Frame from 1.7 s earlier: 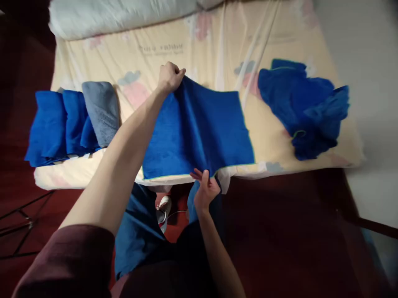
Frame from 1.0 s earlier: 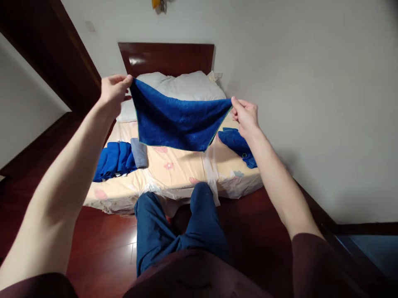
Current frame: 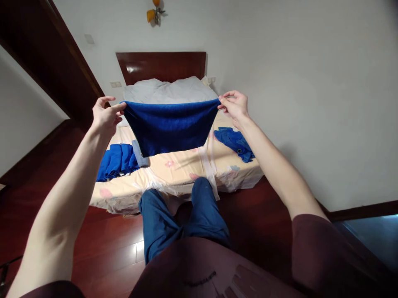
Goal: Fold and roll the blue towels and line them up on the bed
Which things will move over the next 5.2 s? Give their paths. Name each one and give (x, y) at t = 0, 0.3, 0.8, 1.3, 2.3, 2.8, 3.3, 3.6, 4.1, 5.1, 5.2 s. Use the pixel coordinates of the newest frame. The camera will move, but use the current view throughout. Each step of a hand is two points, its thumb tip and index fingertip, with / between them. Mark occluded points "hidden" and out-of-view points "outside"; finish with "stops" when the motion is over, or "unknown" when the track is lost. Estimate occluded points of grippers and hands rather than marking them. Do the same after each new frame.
blue towel with green trim: (172, 126) (174, 133) (182, 151) (183, 122) (187, 158) (187, 160) (188, 162) (188, 163) (187, 163) (186, 158) (186, 158)
left hand: (127, 105)/(118, 99) (125, 108)/(125, 108) (142, 136)/(143, 134) (155, 119)/(152, 119) (167, 174)/(166, 177) (167, 160)/(166, 167) (167, 151)/(165, 154) (167, 150)/(166, 151) (166, 150)/(165, 150) (172, 142)/(169, 142) (176, 143)/(173, 141)
right hand: (215, 94)/(224, 97) (217, 99)/(226, 101) (217, 125)/(223, 123) (213, 115)/(218, 116) (211, 165)/(213, 166) (210, 167)/(211, 167) (208, 154)/(207, 155) (202, 146)/(201, 144) (202, 144)/(202, 144) (197, 141)/(199, 138) (193, 143)/(194, 138)

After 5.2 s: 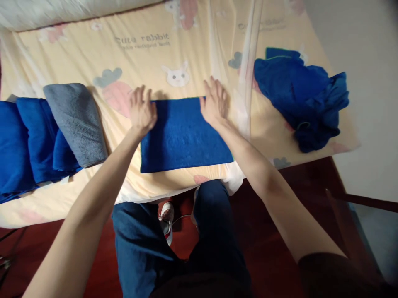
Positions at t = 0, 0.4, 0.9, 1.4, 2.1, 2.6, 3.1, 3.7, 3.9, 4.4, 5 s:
blue towel with green trim: (183, 134) (183, 132) (183, 130) (182, 132) (184, 131) (183, 137) (183, 136) (182, 140) stops
left hand: (159, 100)/(151, 90) (161, 114)/(154, 102) (181, 131)/(174, 119) (162, 141)/(153, 126) (165, 161)/(154, 146) (154, 179)/(153, 161) (143, 178)/(151, 163) (144, 178)/(147, 170) (142, 177)/(145, 172) (137, 174)/(138, 174) (138, 174)/(136, 172)
right hand: (200, 98)/(202, 82) (195, 111)/(198, 98) (182, 131)/(184, 114) (210, 133)/(213, 117) (209, 155)/(213, 137) (218, 167)/(217, 151) (227, 162)/(218, 155) (234, 162)/(228, 157) (232, 160)/(230, 157) (233, 155)/(232, 155) (233, 151)/(230, 153)

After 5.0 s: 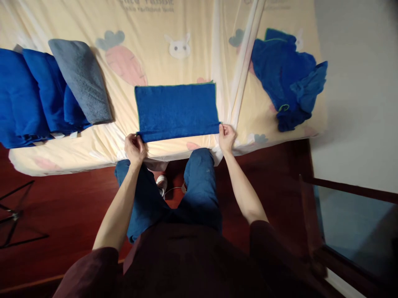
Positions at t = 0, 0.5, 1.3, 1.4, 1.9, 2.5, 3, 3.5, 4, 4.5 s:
blue towel with green trim: (177, 112) (178, 111) (178, 112) (177, 113) (177, 111) (177, 110) (176, 122) (176, 128) stops
left hand: (138, 137)/(136, 136) (140, 137)/(138, 137) (144, 134)/(144, 130) (143, 133)/(143, 130) (141, 133)/(139, 127) (148, 141)/(152, 127) (142, 148)/(149, 137) (140, 151)/(141, 145) (135, 145)/(134, 146) (135, 145)/(134, 147)
right hand: (221, 124)/(219, 127) (226, 125)/(225, 125) (215, 127)/(218, 124) (215, 126)/(220, 124) (219, 122)/(221, 121) (212, 135)/(205, 123) (214, 141)/(204, 134) (216, 144)/(212, 138) (216, 137)/(217, 142) (217, 137)/(218, 142)

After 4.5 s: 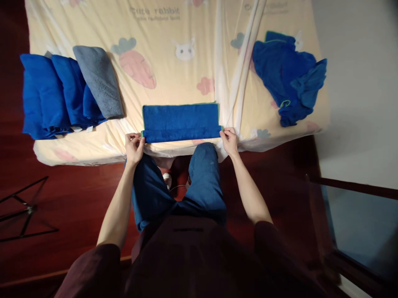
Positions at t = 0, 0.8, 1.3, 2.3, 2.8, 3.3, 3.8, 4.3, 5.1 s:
blue towel with green trim: (181, 123) (181, 122) (182, 123) (181, 123) (181, 127) (182, 127) (181, 127) (181, 127) (180, 133)
left hand: (144, 137)/(142, 140) (144, 138)/(140, 138) (155, 145)/(153, 131) (144, 135)/(142, 134) (141, 133)/(137, 135) (156, 144)/(152, 130) (153, 143)/(154, 128) (146, 138)/(149, 131) (143, 131)/(139, 131)
right hand: (221, 131)/(221, 137) (226, 130)/(224, 131) (213, 141)/(209, 130) (220, 129)/(220, 136) (220, 129)/(221, 134) (212, 138)/(214, 127) (213, 139)/(210, 127) (218, 135)/(214, 127) (218, 128)/(221, 129)

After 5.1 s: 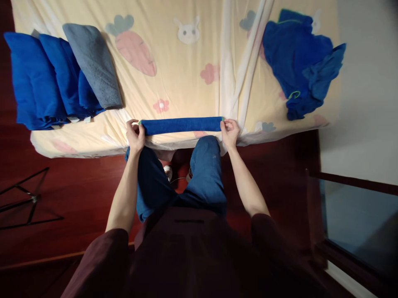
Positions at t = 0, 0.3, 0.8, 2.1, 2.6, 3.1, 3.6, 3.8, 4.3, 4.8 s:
blue towel with green trim: (182, 125) (182, 126) (182, 125) (182, 125) (182, 123) (133, 70) (103, 69) (104, 67) (88, 71) (88, 71)
left hand: (143, 123)/(138, 123) (143, 122)/(140, 124) (179, 133)/(173, 117) (150, 128)/(150, 134) (150, 135)/(145, 129) (147, 127)/(144, 120) (130, 110)/(128, 108) (130, 110)/(127, 104) (152, 193)/(154, 182) (161, 166)/(163, 162)
right hand: (222, 120)/(224, 122) (222, 120)/(225, 121) (190, 130)/(192, 114) (216, 124)/(217, 128) (213, 108)/(219, 115) outside outside outside (195, 157)/(195, 152) (206, 166)/(201, 164)

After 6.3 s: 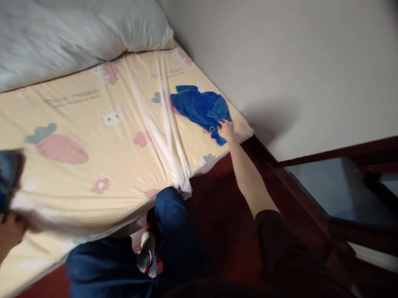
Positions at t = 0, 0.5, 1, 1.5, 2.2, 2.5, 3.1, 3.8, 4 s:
blue towel: (219, 113) (207, 121) (154, 155) outside outside outside outside hidden hidden

